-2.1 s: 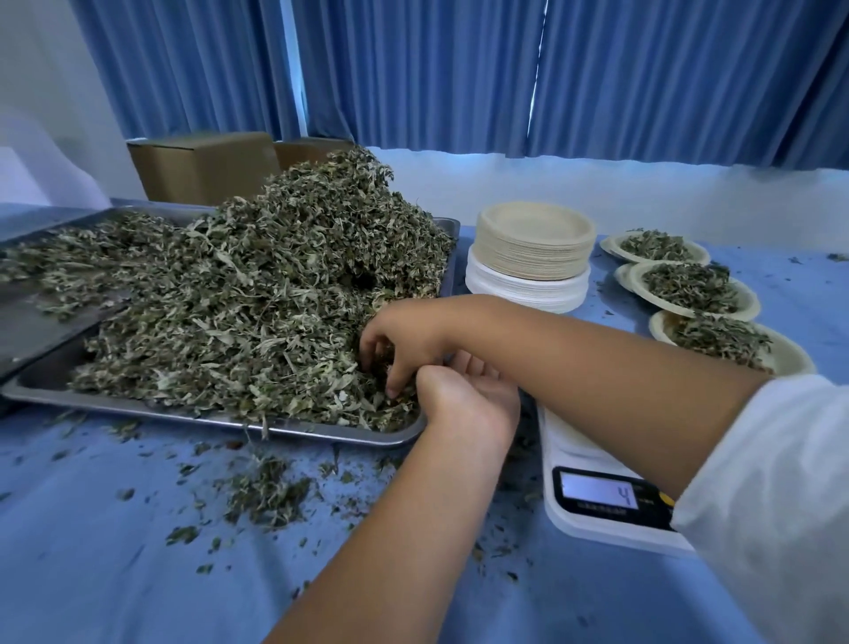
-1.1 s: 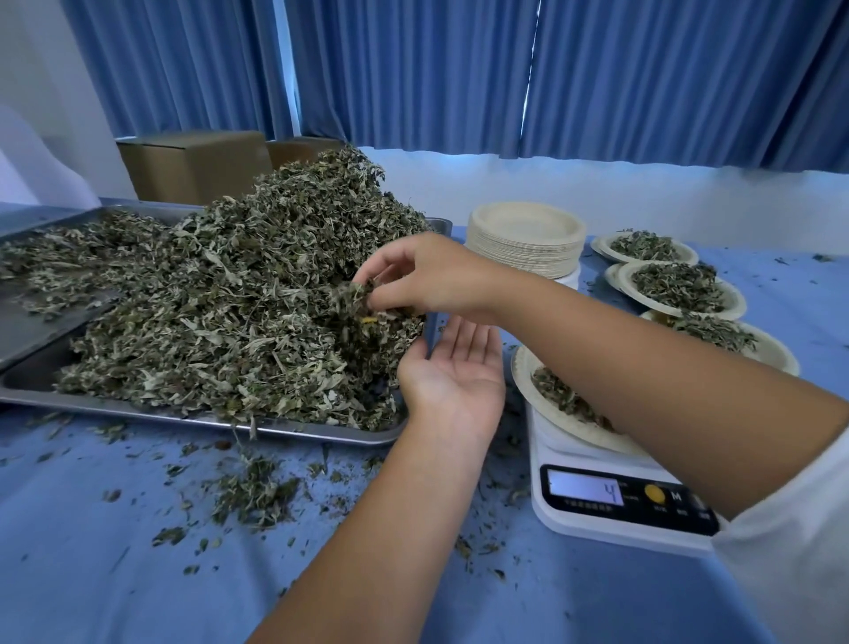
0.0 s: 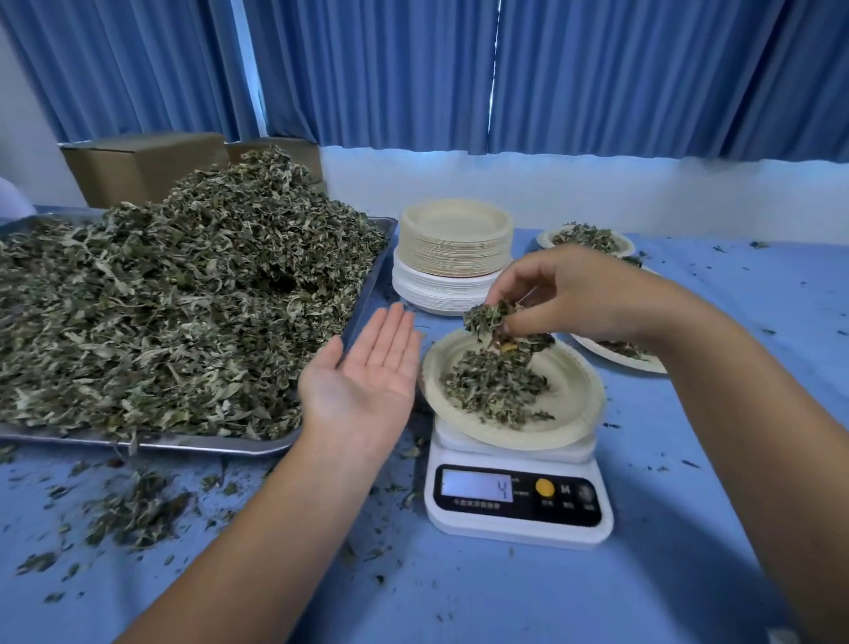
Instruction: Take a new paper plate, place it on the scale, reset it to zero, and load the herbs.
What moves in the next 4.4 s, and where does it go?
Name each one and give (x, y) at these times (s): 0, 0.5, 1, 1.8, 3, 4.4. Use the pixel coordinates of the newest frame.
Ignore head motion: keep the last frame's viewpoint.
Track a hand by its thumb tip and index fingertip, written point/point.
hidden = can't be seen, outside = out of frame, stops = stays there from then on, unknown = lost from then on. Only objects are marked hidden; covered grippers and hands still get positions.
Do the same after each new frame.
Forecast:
pinch of dried herbs: (504, 331) (508, 372) (508, 372) (508, 372) hidden hidden
left hand: (350, 331)/(402, 313) (349, 334)/(400, 319) (347, 332)/(403, 320) (345, 330)/(401, 322) (338, 332)/(382, 317) (332, 332)/(375, 309)
right hand: (495, 331)/(485, 310) (477, 348)/(469, 332) (489, 348)/(501, 348) (483, 333)/(478, 324) (370, 320)/(355, 320) (360, 274)/(360, 264)

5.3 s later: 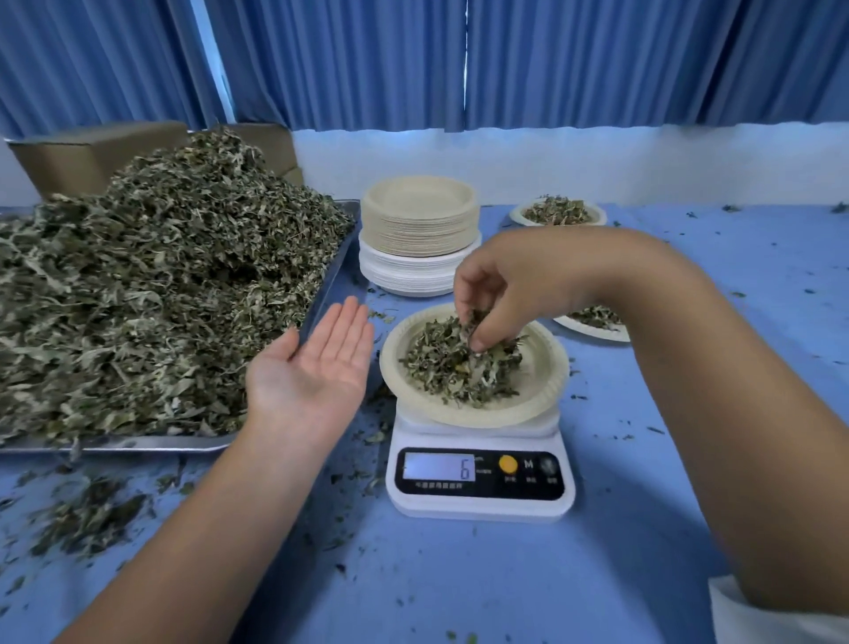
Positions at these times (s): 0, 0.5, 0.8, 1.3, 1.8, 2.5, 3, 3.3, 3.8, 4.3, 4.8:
pinch of dried herbs: hidden hidden hidden hidden hidden (447, 338) (444, 319) (456, 286) (449, 314) (386, 298) (252, 299)
left hand: (307, 324)/(355, 307) (305, 323)/(354, 307) (305, 323)/(354, 307) (305, 323)/(354, 307) (306, 323)/(355, 307) (306, 324)/(355, 310) (307, 325)/(356, 311) (306, 324)/(355, 309) (306, 324)/(356, 311) (314, 330)/(360, 312) (312, 328)/(312, 305)
right hand: (464, 349)/(459, 326) (452, 348)/(452, 343) (453, 356)/(452, 359) (451, 351)/(454, 358) (434, 317)/(429, 313) (444, 340)/(435, 327) (452, 307)/(441, 306) (464, 282)/(454, 278) (454, 307)/(444, 303) (397, 295)/(386, 294) (270, 296)/(249, 282)

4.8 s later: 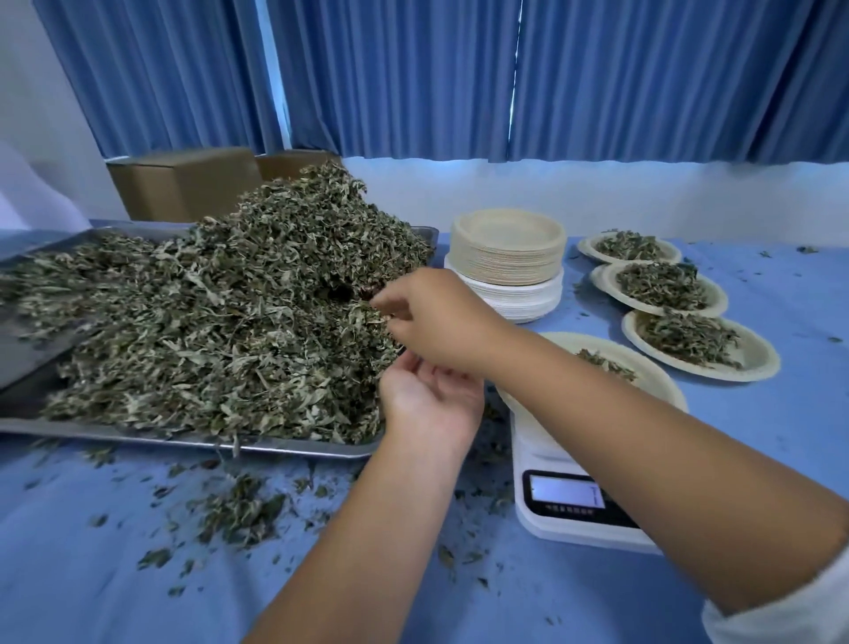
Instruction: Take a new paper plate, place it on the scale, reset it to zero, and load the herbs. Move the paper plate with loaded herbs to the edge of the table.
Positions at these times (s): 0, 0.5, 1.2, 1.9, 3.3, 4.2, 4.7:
beige paper plate: (600, 376) (600, 376) (601, 390) (678, 269) (658, 245) stops
left hand: (428, 348)/(435, 327) (487, 350)/(487, 340) (498, 360)/(506, 375) (598, 274)/(613, 269) (614, 236)/(616, 243) (495, 238)/(505, 250) (492, 230)/(508, 233)
right hand: (396, 317)/(373, 302) (559, 323)/(547, 328) (650, 360)/(664, 366) (725, 270)/(743, 264) (696, 231)/(717, 237) (542, 240)/(525, 243) (547, 221)/(533, 228)

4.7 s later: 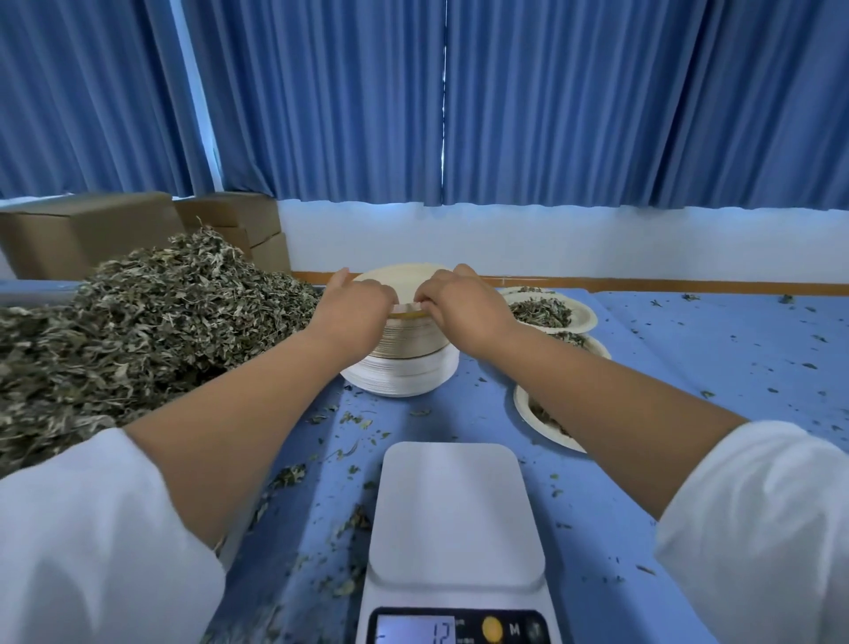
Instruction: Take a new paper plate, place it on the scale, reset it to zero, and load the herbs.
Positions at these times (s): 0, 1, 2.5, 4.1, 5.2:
beige paper plate: (403, 285) (462, 447) (433, 492) stops
clump of dried herbs: hidden hidden hidden (97, 529) (242, 396)
left hand: (375, 303)/(395, 304) (364, 471)/(399, 450) (342, 447)/(352, 426) unknown
right hand: (427, 295)/(417, 299) (531, 428)/(515, 408) (538, 416)/(535, 431) (77, 580)/(53, 521) (222, 393)/(226, 362)

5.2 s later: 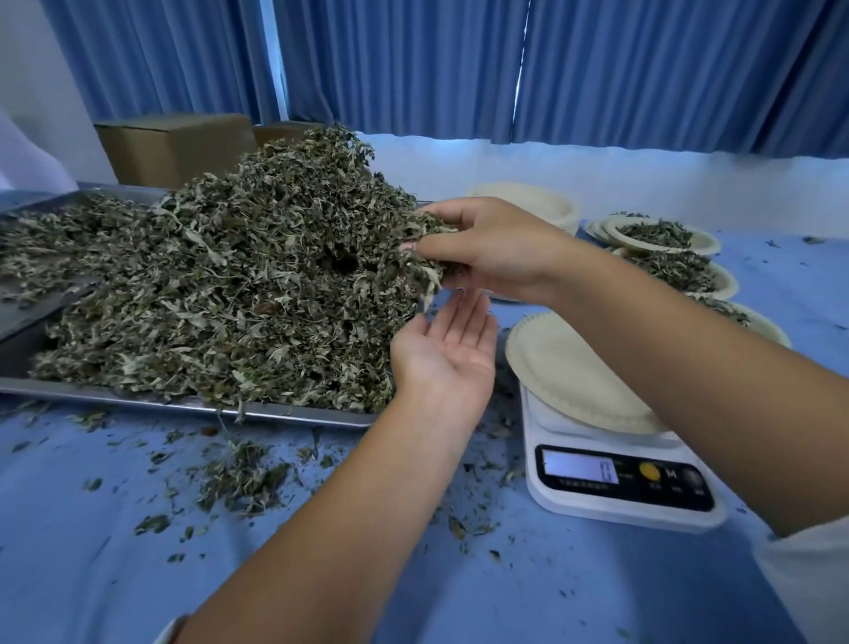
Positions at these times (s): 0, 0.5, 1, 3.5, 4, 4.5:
clump of dried herbs: (418, 259) (507, 264) (599, 304) hidden hidden (567, 378)
pinch of dried herbs: hidden hidden hidden (358, 334) (363, 290) (390, 255)
left hand: (427, 314)/(468, 296) (449, 310)/(499, 299) (444, 313)/(494, 301) unknown
right hand: (408, 251)/(401, 228) (499, 261)/(487, 247) (579, 310)/(571, 295) (347, 350)/(336, 318) (354, 297)/(352, 278) (380, 257)/(393, 254)

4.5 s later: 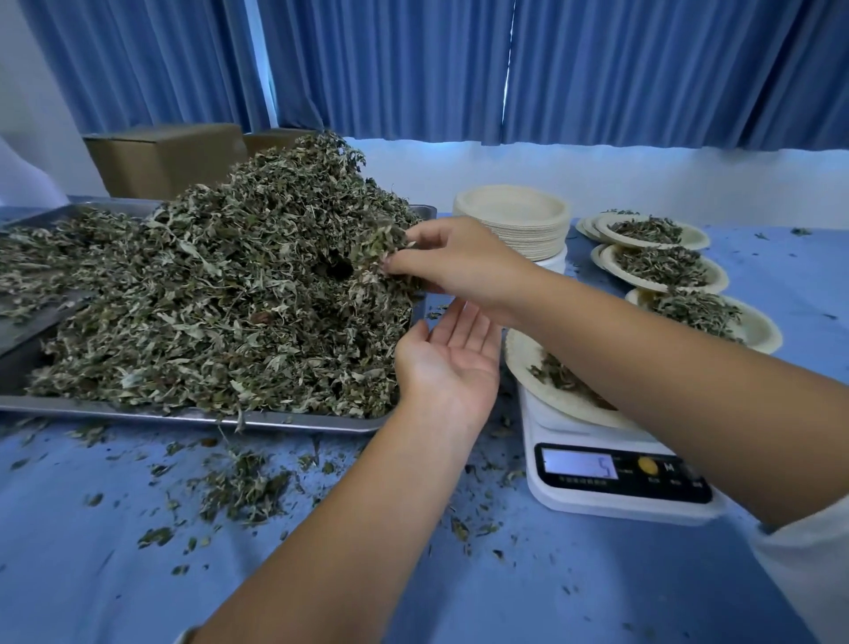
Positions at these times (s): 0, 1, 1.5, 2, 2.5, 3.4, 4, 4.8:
pinch of dried herbs: (385, 260) (597, 338) hidden hidden hidden hidden hidden hidden
pinch of dried herbs: hidden hidden hidden hidden hidden (607, 337) (605, 331) (606, 289)
left hand: (437, 317)/(481, 312) (433, 316)/(482, 305) (431, 318)/(476, 307) (434, 292)/(483, 291) (481, 256)/(543, 280) (441, 289)/(479, 293) (435, 297)/(475, 304) (429, 308)/(472, 314)
right hand: (375, 263)/(387, 260) (577, 342)/(580, 318) (570, 321)/(571, 315) (553, 332)/(559, 334) (568, 298)/(562, 306) (598, 356)/(578, 323) (595, 339)/(582, 331) (596, 288)/(589, 281)

